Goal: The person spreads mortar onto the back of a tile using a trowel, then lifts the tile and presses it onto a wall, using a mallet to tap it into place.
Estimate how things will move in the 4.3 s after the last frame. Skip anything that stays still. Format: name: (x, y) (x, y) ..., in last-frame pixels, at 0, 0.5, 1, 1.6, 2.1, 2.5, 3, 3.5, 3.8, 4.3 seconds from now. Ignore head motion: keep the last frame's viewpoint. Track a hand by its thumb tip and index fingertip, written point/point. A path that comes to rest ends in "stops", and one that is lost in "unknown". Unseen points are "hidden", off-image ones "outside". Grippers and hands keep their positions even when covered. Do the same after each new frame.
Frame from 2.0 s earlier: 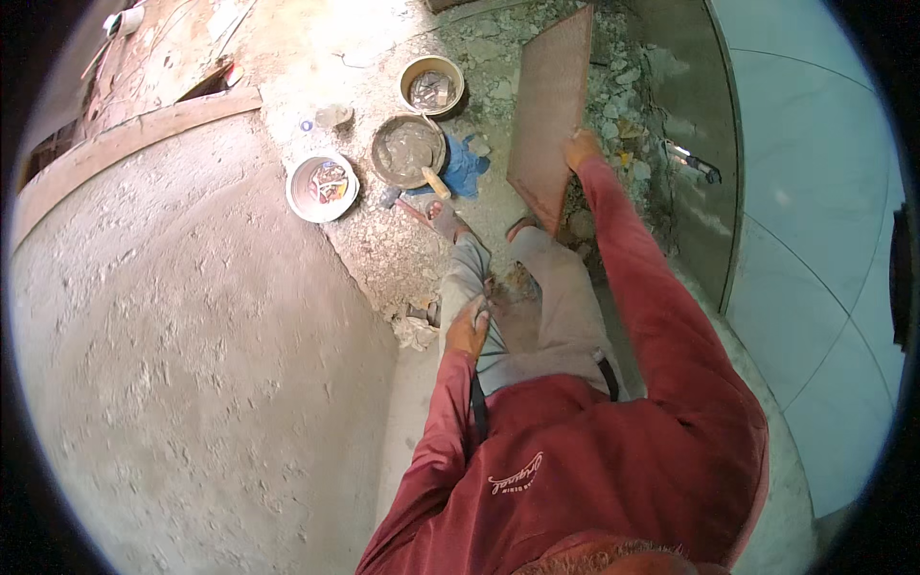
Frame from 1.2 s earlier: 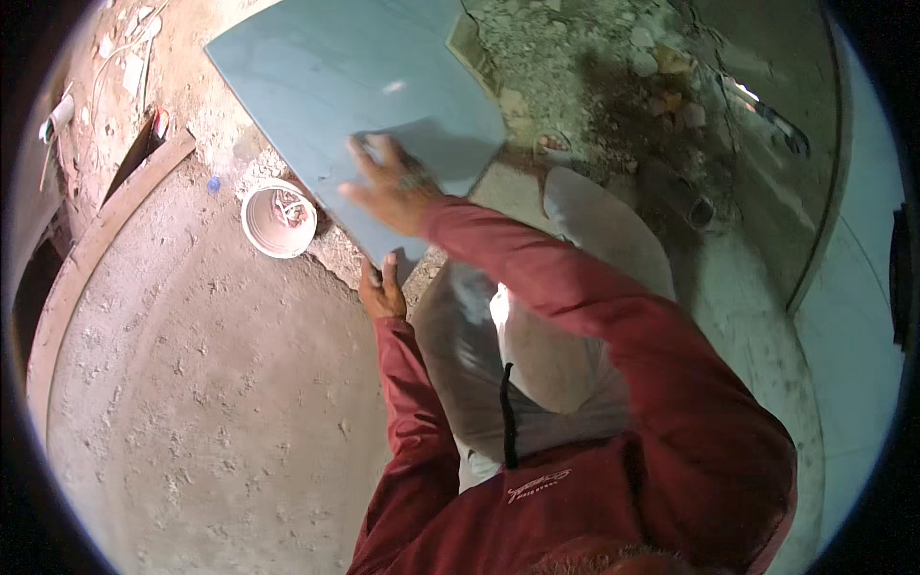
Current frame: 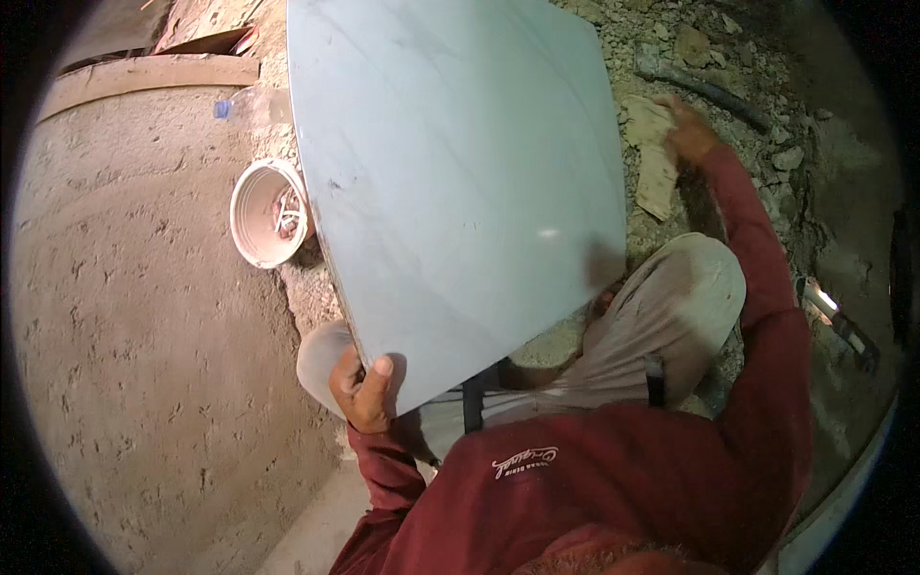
large ceramic tile: (453, 187) (465, 208) (531, 304) (731, 196) (738, 203) (752, 203) (754, 213) (773, 203) (767, 180) (735, 163)
dark mortar bucket: (327, 291) (327, 291) (327, 291) (327, 291) (327, 291) (327, 291) (358, 212) (363, 332) (383, 321) (399, 257)
blue tub with yellow inside: (421, 122) (421, 122) (421, 122) (421, 122) (451, 73) (481, 37) (497, 34) stops
flat tan board scrap: (651, 155) (699, 235) stops
left hand: (378, 361)/(383, 335) (381, 358)/(386, 332) (568, 444)/(548, 400) (658, 357)/(664, 312) (409, 43)/(387, 48) (424, 33)/(420, 44) (417, 114)/(418, 98) (391, 149)/(370, 161) (375, 176)/(357, 194) (356, 190)/(356, 208)
right hand: (661, 132)/(655, 93) (584, 14)/(578, 3) outside unknown

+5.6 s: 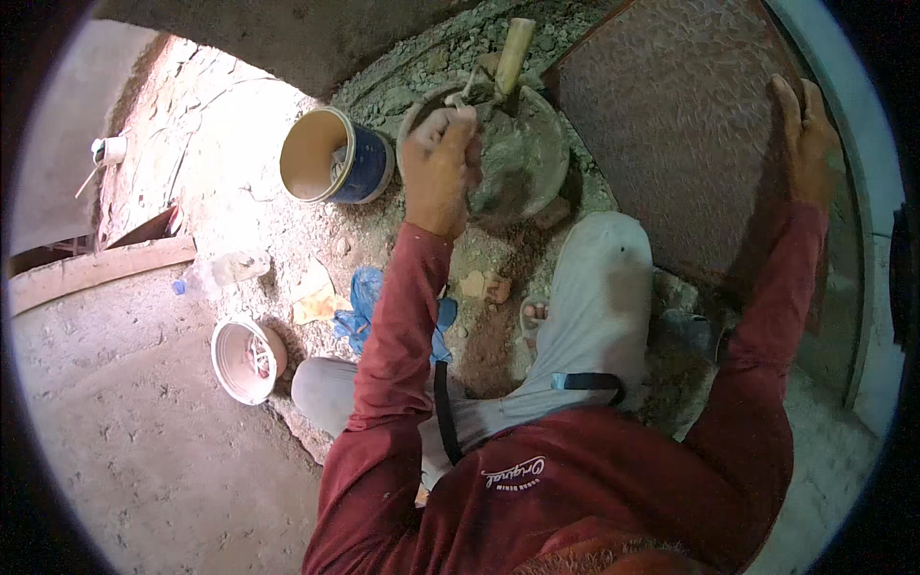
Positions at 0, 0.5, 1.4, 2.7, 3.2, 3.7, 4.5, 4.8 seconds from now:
large ceramic tile: (690, 144) (682, 126) (707, 136) hidden (248, 235) (233, 250) (218, 366) (218, 367)
dark mortar bucket: (496, 155) (474, 167) stops
blue tub with yellow inside: (333, 157) (333, 157) (329, 160) (278, 219) stops
clear plastic bottle with blue cap: (226, 272) (226, 272) (226, 272) (226, 272) (226, 272) (227, 269) (229, 266) (201, 298)
left hand: (469, 115)/(472, 132) (396, 173)/(389, 166) (296, 182)/(319, 186) (365, 194)/(306, 149) (182, 354)/(183, 317) (225, 393)/(230, 379) (201, 255)/(191, 259) (170, 291)/(177, 304)
right hand: (777, 89)/(796, 74) (776, 75)/(798, 75) (823, 123)/(840, 120) unknown

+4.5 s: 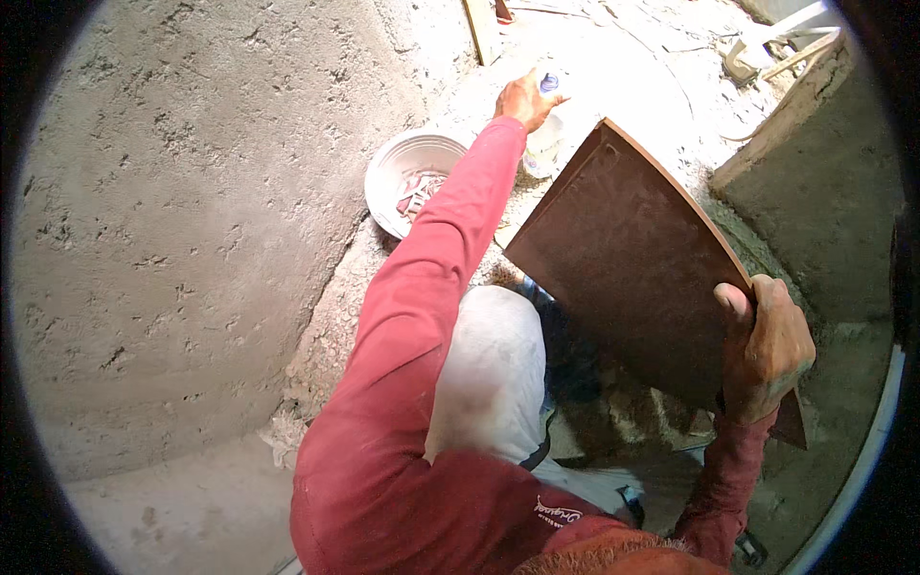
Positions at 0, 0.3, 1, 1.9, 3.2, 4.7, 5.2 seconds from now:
large ceramic tile: (647, 273) (619, 256) (624, 244) (646, 257) (603, 230) (598, 202) (590, 190)
dark mortar bucket: (750, 377) (750, 377) (750, 377) (750, 377) (750, 377) (721, 372) (744, 387)
clear plastic bottle with blue cap: (543, 132) (476, 96) (418, 102) (416, 93) stops
left hand: (561, 99)/(540, 80) (483, 53)/(458, 64) (405, 71)/(382, 55) (484, 197)/(488, 190) (474, 172)/(482, 176) (494, 158)/(508, 165) (481, 152)/(494, 161)
right hand: (722, 282)/(754, 287) (697, 262)/(730, 265) (715, 230)/(736, 213) (748, 379)/(756, 373) (712, 188)/(714, 194) (764, 362)/(762, 364) (769, 403)/(756, 409)

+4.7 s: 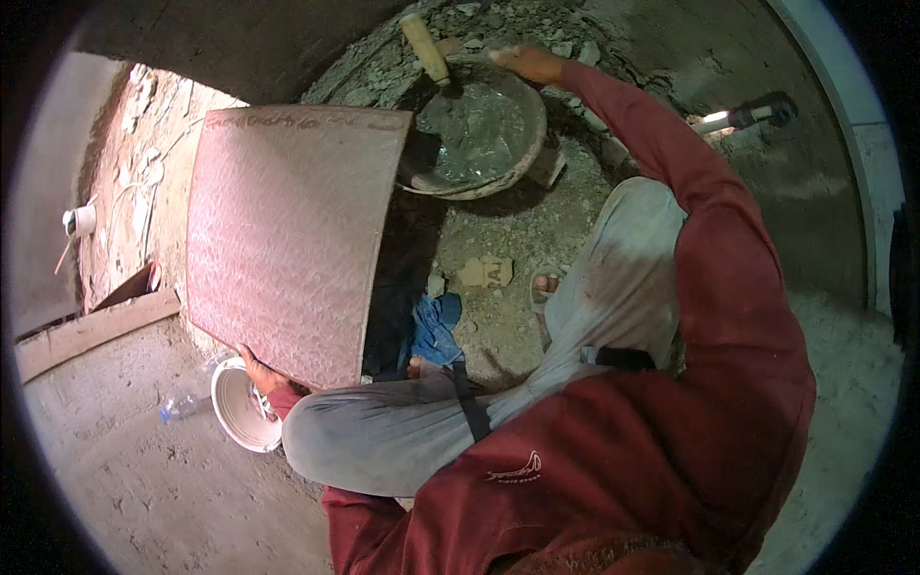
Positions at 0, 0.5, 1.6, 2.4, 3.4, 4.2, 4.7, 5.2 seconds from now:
large ceramic tile: (295, 237) (285, 242) (292, 244) (289, 237) (298, 231) (327, 256) (332, 248) (318, 248)
dark mortar bucket: (471, 129) (517, 85) stops
wooden-handled trowel: (431, 60) (431, 60) (431, 60) (431, 60) (431, 60) (605, 30) (543, 52) (560, 101)
flat tan board scrap: (545, 167) (545, 167) (476, 209) (120, 288) hidden hidden hidden hidden
left hand: (240, 342)/(252, 325) (236, 352)/(249, 335) (237, 346)/(246, 329) (254, 343)/(257, 324) (269, 349)/(266, 337) (293, 379)/(275, 366) (280, 373)/(270, 363) (281, 366)/(275, 356)
right hand: (490, 54)/(504, 51) (561, 43)/(569, 59) (545, 167)/(550, 145) (115, 229)/(130, 217) (584, 10)/outside (613, 49)/(598, 42) (550, 47)/(540, 43) (578, 106)/(581, 90)

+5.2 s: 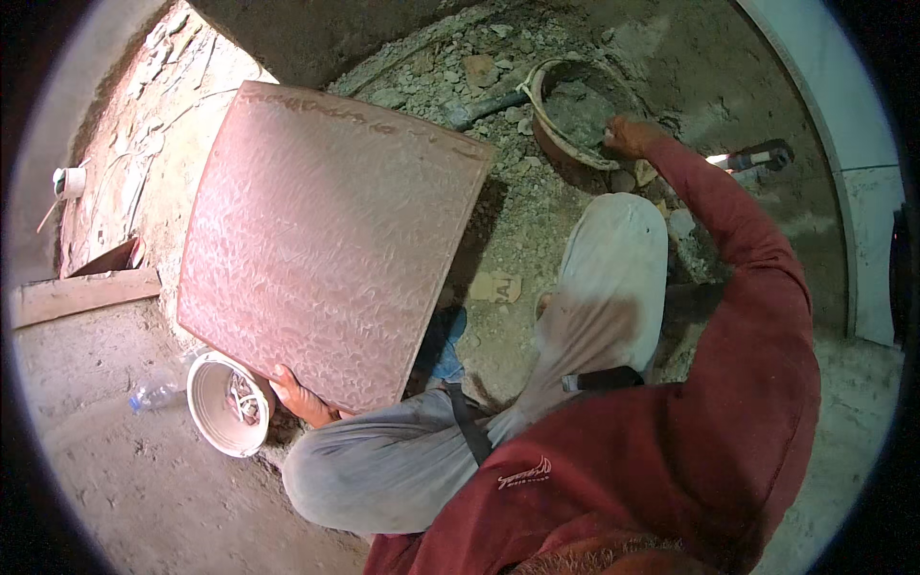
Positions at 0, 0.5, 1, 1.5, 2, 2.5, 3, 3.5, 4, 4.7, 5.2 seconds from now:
large ceramic tile: (331, 244) (322, 244) (326, 242) (310, 256) hidden hidden hidden hidden hidden (319, 253) hidden
wooden-handled trowel: (601, 129) (613, 145) (399, 93) (251, 144) (375, 45) (630, 103) (594, 138) (611, 144) (580, 107) (309, 149) (332, 130)
right hand: (609, 136)/(612, 122) (613, 135)/(619, 147) (480, 82)/(483, 89) (307, 132)/(301, 123) (454, 56)/(463, 39) (627, 104)/(631, 96) (595, 144)/(599, 133) (612, 146)/(618, 160) (607, 99)/(602, 107) (407, 130)/(392, 118) (399, 128)/(384, 109)

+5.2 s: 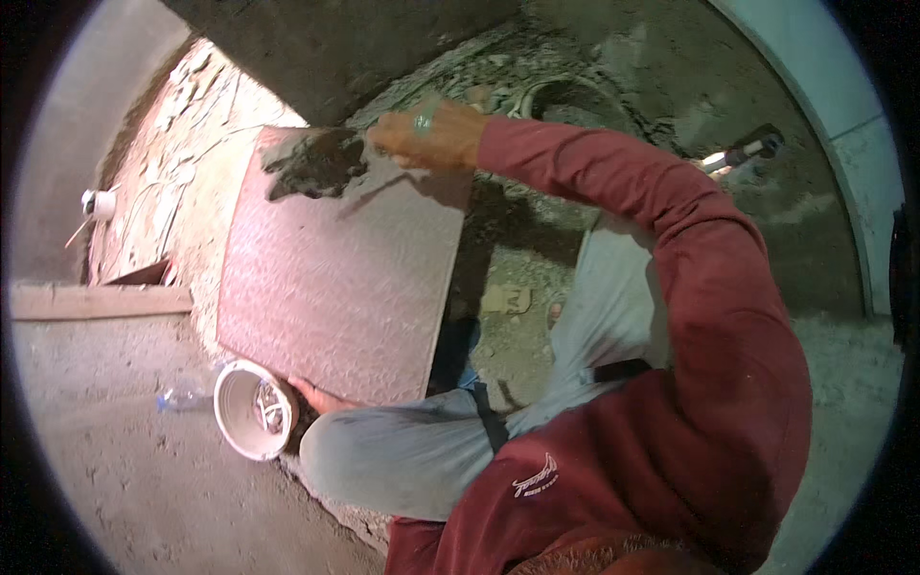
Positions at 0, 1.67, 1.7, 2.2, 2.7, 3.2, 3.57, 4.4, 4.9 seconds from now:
large ceramic tile: hidden (350, 264) (350, 262) (337, 270) (328, 296) (321, 303) stops
wooden-handled trowel: (345, 151) (604, 152) (603, 149) (479, 120) (249, 254) (237, 253) (283, 272) (269, 256) (262, 318)
right hand: (406, 149)/(392, 134) (618, 157)/(619, 150) (620, 154)/(622, 147) (520, 121)/(530, 124) (287, 231)/(276, 224) (277, 236)/(273, 223) (289, 262)/(313, 255) (279, 242)/(279, 227) (268, 314)/(287, 311)

